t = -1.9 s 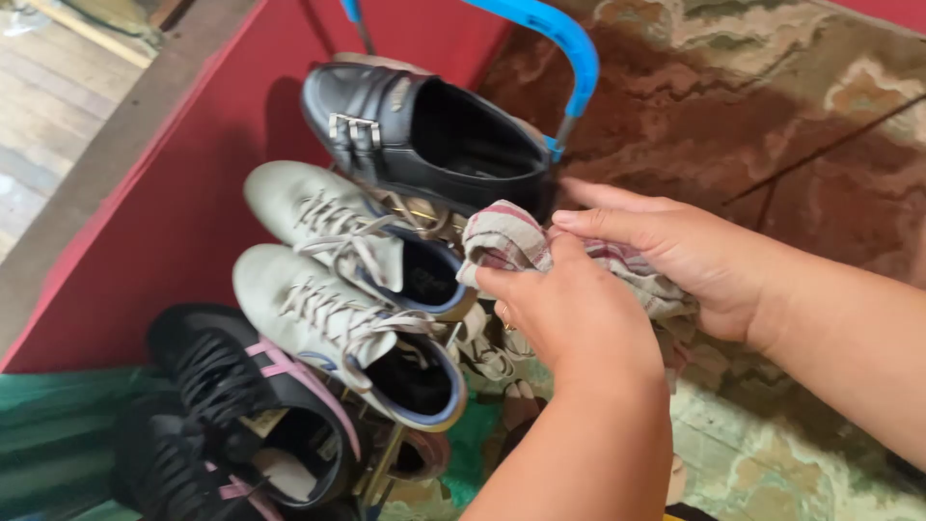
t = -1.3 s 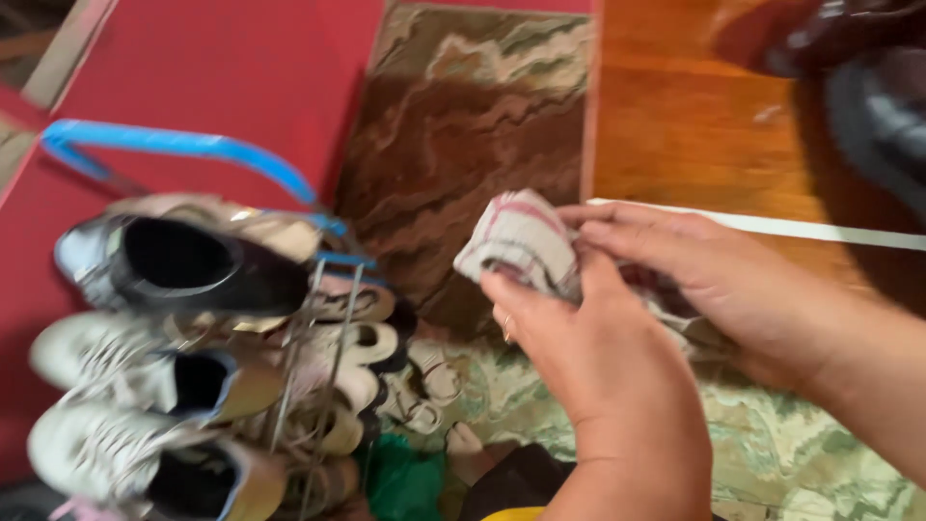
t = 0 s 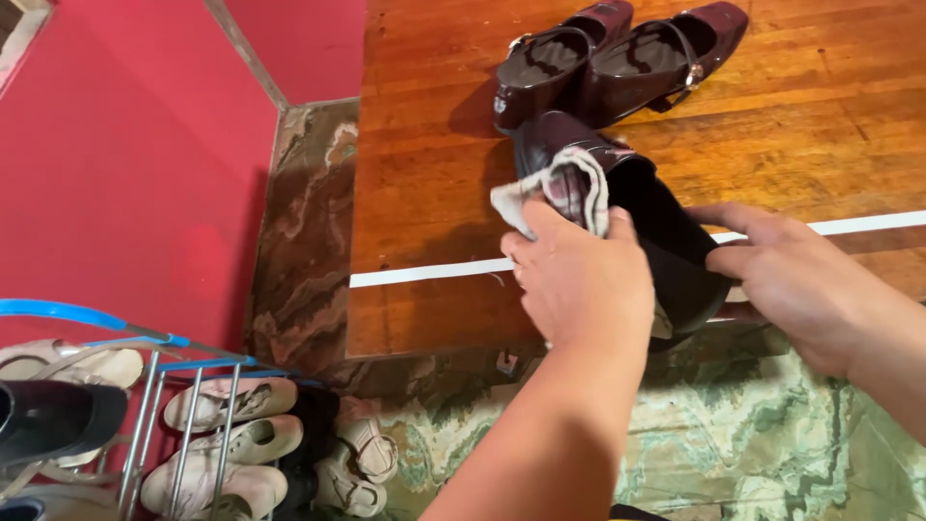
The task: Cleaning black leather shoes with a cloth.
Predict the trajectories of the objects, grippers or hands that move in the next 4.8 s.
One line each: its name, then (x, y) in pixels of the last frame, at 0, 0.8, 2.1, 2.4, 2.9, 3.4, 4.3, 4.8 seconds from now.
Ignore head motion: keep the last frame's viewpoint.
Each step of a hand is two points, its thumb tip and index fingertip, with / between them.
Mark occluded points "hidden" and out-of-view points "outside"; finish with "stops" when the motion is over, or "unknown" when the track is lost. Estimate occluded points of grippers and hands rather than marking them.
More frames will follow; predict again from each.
white cloth with red stripes: (561, 195) (572, 141) (568, 230) (647, 144) (546, 135) (525, 155) (480, 100) (462, 104)
black leather loafer with buckles: (644, 232) (662, 272) (628, 171) (667, 242) (599, 229) (576, 238) (591, 215) (597, 236)
left hand: (617, 215)/(540, 213) (538, 202)/(588, 148) (766, 316)/(785, 284) (621, 194)/(641, 158) (517, 198)/(542, 146) (489, 233)/(509, 159) (464, 162)/(464, 90) (450, 154)/(451, 103)
right hand: (709, 256)/(685, 223) (779, 260)/(702, 273) (758, 219)/(647, 219) (762, 211)/(670, 217) (696, 203)/(624, 217) (667, 186)/(622, 197) (710, 207)/(675, 214) (711, 242)/(650, 204)

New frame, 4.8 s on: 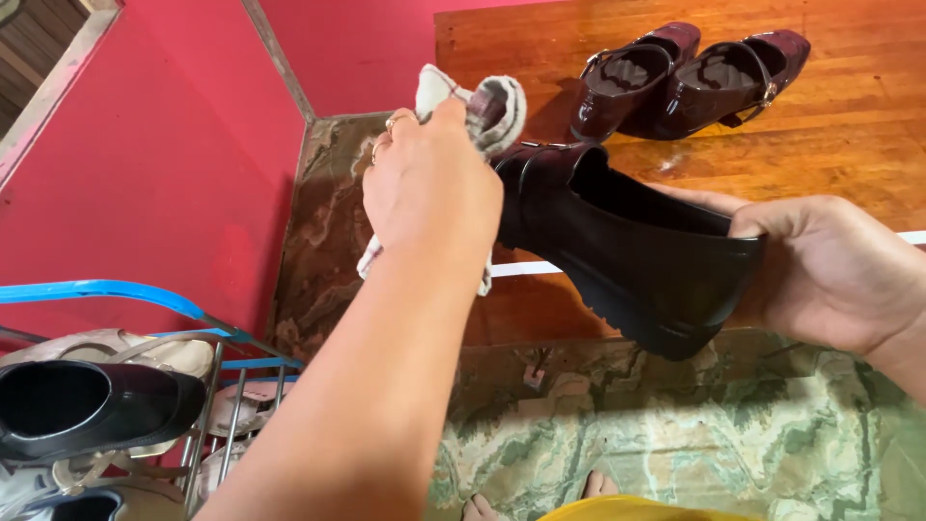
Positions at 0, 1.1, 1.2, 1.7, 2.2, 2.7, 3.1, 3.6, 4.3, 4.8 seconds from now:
white cloth with red stripes: (470, 116) (654, 180) (576, 173) (548, 163) (505, 182) (501, 184) (495, 181) (457, 177) (514, 190) (621, 180)
black leather loafer with buckles: (615, 239) (658, 263) (631, 252) (626, 255) (616, 270) (621, 246) (628, 262) (609, 267) (622, 274) (659, 266)
left hand: (462, 167)/(458, 116) (586, 205)/(626, 174) (549, 198)/(573, 177) (513, 207)/(544, 174) (497, 208)/(516, 177) (485, 225)/(489, 192) (478, 229)/(491, 179) (446, 209)/(456, 182) (480, 239)/(500, 191) (568, 208)/(579, 180)
right hand: (728, 237)/(659, 203) (737, 250)/(694, 193) (736, 253)/(675, 196) (742, 278)/(665, 207) (723, 307)/(657, 244) (717, 271)/(752, 174) (726, 211)/(681, 222) (709, 237)/(677, 236) (720, 234)/(694, 239) (747, 188)/(671, 197)

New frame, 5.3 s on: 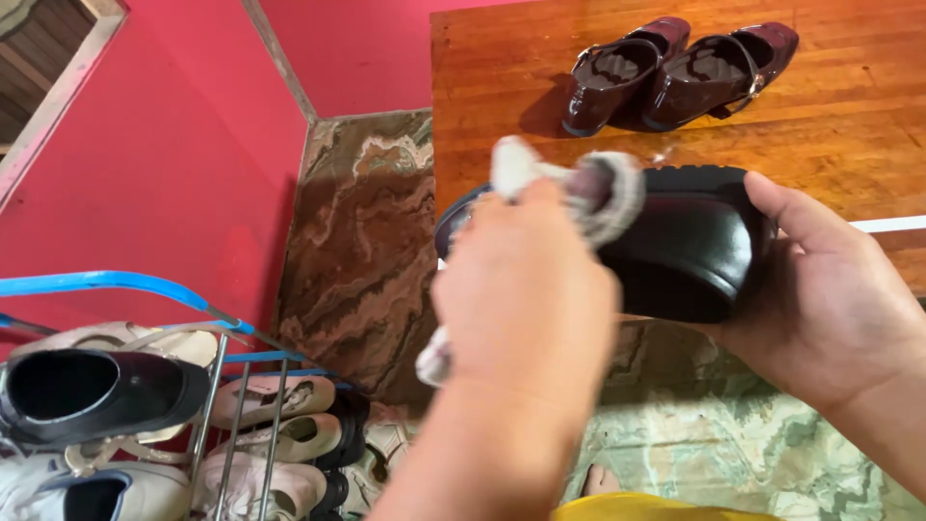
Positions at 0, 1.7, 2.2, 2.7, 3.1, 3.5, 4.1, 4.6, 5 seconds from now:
white cloth with red stripes: (572, 191) (604, 190) (701, 148) (757, 164) (428, 190) (523, 208) (561, 189) (557, 190) (557, 180)
black leather loafer with buckles: (637, 249) (647, 250) (506, 220) (549, 218) (623, 229) (632, 240) (638, 227) stops
left hand: (571, 227)/(568, 209) (604, 222)/(593, 212) (653, 224)/(637, 239) (691, 211)/(672, 196) (454, 219)/(425, 186) (527, 251)/(508, 206) (515, 240)/(542, 167) (513, 246)/(557, 192) (515, 215)/(545, 174)
right hand: (760, 176)/(681, 182) (766, 180)/(697, 191) (765, 180)/(692, 181) (765, 192)/(708, 198) (757, 193)/(677, 218) (751, 213)/(681, 227) (734, 176)/(685, 202) (727, 195)/(688, 192) (731, 201)/(698, 199)

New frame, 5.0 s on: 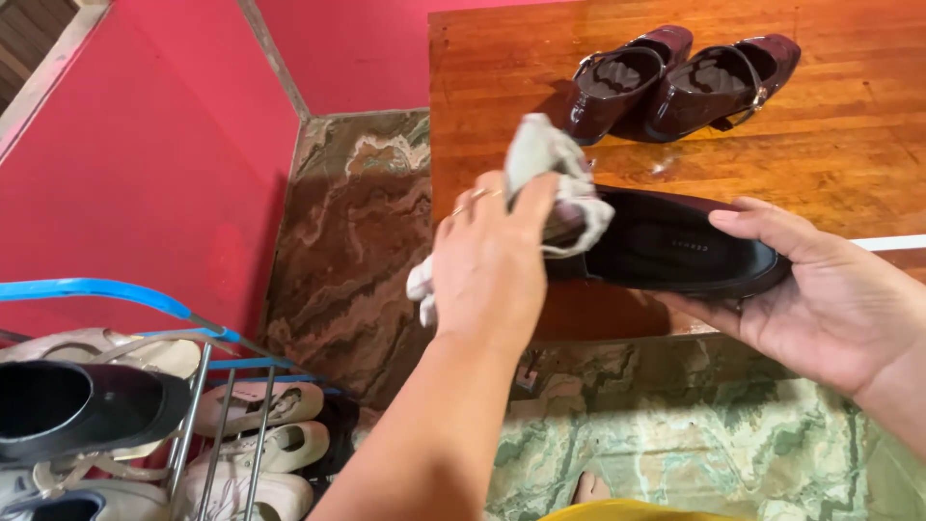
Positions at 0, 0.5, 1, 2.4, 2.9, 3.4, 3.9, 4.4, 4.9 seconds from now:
white cloth with red stripes: (553, 188) (463, 214) (550, 210) (455, 219) (450, 218) (475, 185) (475, 190) (458, 213) (487, 211)
left hand: (510, 223)/(541, 182) (460, 249)/(454, 224) (530, 271)/(516, 197) (455, 254)/(437, 223) (446, 246)/(431, 209) (460, 219)/(452, 189) (475, 215)/(459, 161) (472, 251)/(449, 210) (494, 247)/(460, 219)
right hand: (729, 212)/(695, 208) (717, 220)/(698, 222) (724, 220)/(698, 215) (724, 244)/(747, 199) (712, 276)/(754, 184) (700, 288)/(742, 188) (700, 287)/(748, 188) (702, 277)/(753, 183) (709, 264)/(756, 184)

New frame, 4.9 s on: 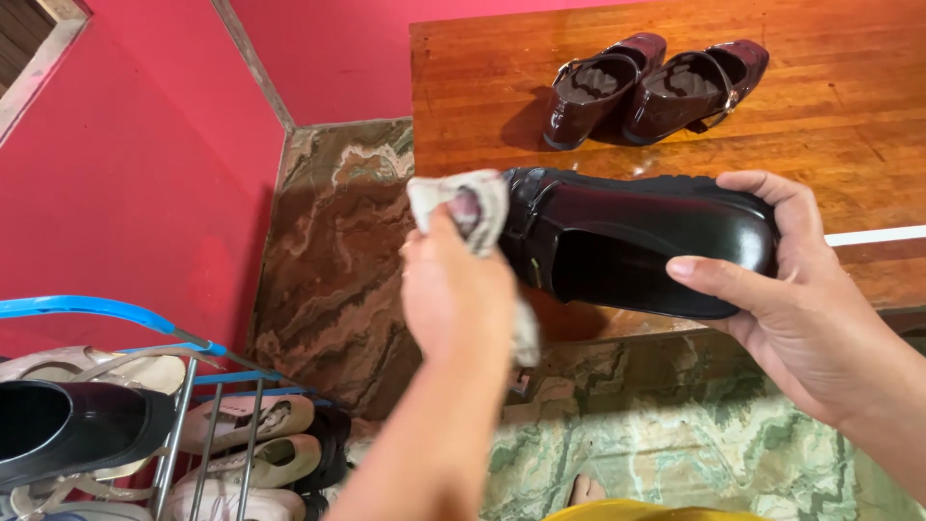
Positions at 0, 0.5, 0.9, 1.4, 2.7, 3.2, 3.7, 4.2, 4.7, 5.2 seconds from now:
white cloth with red stripes: (470, 220) (540, 218) (560, 229) (532, 213) (523, 170) (619, 187) (638, 192) (497, 160) (495, 169) (599, 183)
black leather loafer with buckles: (615, 242) (631, 243) (638, 242) (629, 231) (651, 256) (671, 251) (686, 257) (649, 240) (649, 241) (664, 235)
left hand: (479, 255)/(444, 229) (532, 289)/(494, 223) (552, 292)/(520, 217) (533, 261)/(525, 191) (512, 188)/(512, 176) (595, 219)/(600, 189) (617, 226)/(613, 203) (486, 189)/(488, 170) (487, 199)/(480, 183) (592, 219)/(597, 190)
right hand: (687, 269)/(731, 190) (708, 243)/(741, 193) (721, 227)/(736, 203) (694, 305)/(729, 223) (699, 262)/(708, 264) (727, 225)/(712, 269) (737, 217)/(716, 264) (731, 236)/(727, 280) (732, 232)/(729, 284) (770, 204)/(724, 272)

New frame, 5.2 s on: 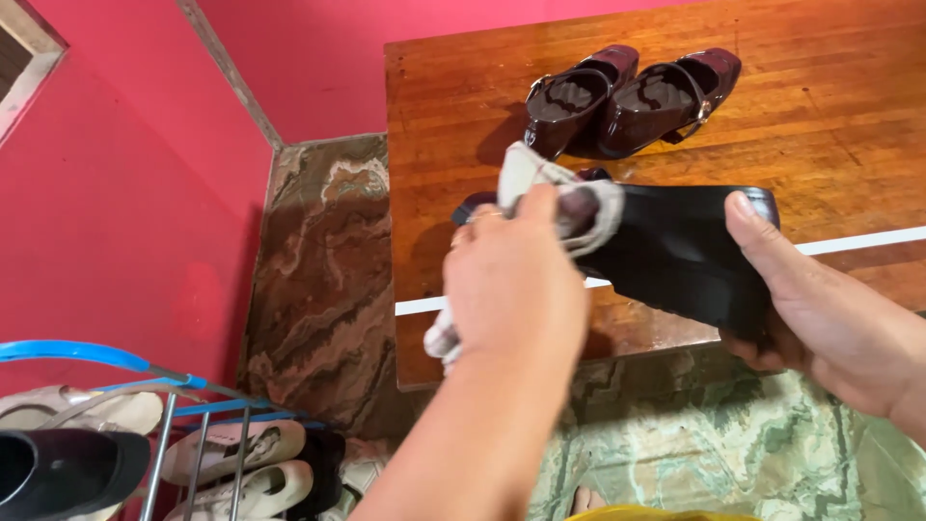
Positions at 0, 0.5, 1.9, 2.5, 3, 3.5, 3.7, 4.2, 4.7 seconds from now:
white cloth with red stripes: (561, 205) (587, 290) (655, 265) (581, 249) (521, 247) (481, 216) (588, 211) (608, 203) (638, 174)
black leather loafer with buckles: (637, 249) (641, 260) (567, 217) (646, 258) (616, 240) (609, 250) (638, 265) (652, 255) (657, 241)
left hand: (555, 242)/(560, 212) (544, 245)/(527, 192) (669, 265)/(625, 216) (563, 295)/(576, 243) (519, 292)/(545, 231) (468, 253)/(478, 198) (556, 265)/(578, 192) (542, 248)/(570, 206) (584, 241)/(589, 179)
right hand: (737, 216)/(699, 284) (723, 235)/(673, 278) (728, 207)/(668, 255) (715, 199)/(688, 266) (718, 194)/(675, 259) (700, 200)/(661, 245) (707, 200)/(655, 232) (719, 180)/(658, 221) (705, 164)/(674, 200)

